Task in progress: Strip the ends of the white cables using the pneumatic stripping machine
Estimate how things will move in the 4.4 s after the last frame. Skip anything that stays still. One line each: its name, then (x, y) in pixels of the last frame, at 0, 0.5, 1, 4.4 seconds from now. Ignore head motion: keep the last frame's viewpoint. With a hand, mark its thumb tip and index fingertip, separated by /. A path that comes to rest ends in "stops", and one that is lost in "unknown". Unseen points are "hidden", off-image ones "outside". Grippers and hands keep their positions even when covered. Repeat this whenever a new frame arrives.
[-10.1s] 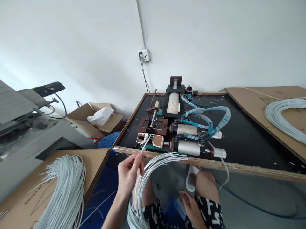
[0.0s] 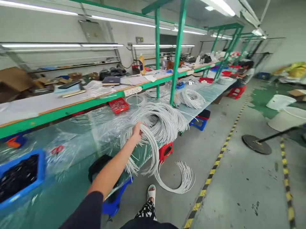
bundle of white cables: (147, 134) (139, 120) stops

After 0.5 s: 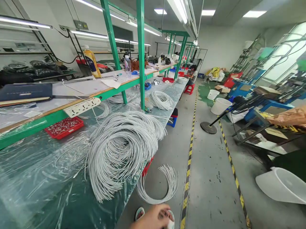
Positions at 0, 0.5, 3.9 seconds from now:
small white object: hidden (167, 207) (177, 219)

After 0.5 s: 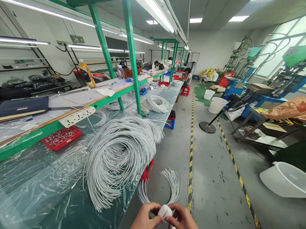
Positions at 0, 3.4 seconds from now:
small white object: (165, 212) (173, 222)
left hand: (167, 218)/(164, 214) (172, 225)/(173, 222)
right hand: (164, 218)/(165, 212) (173, 221)/(172, 222)

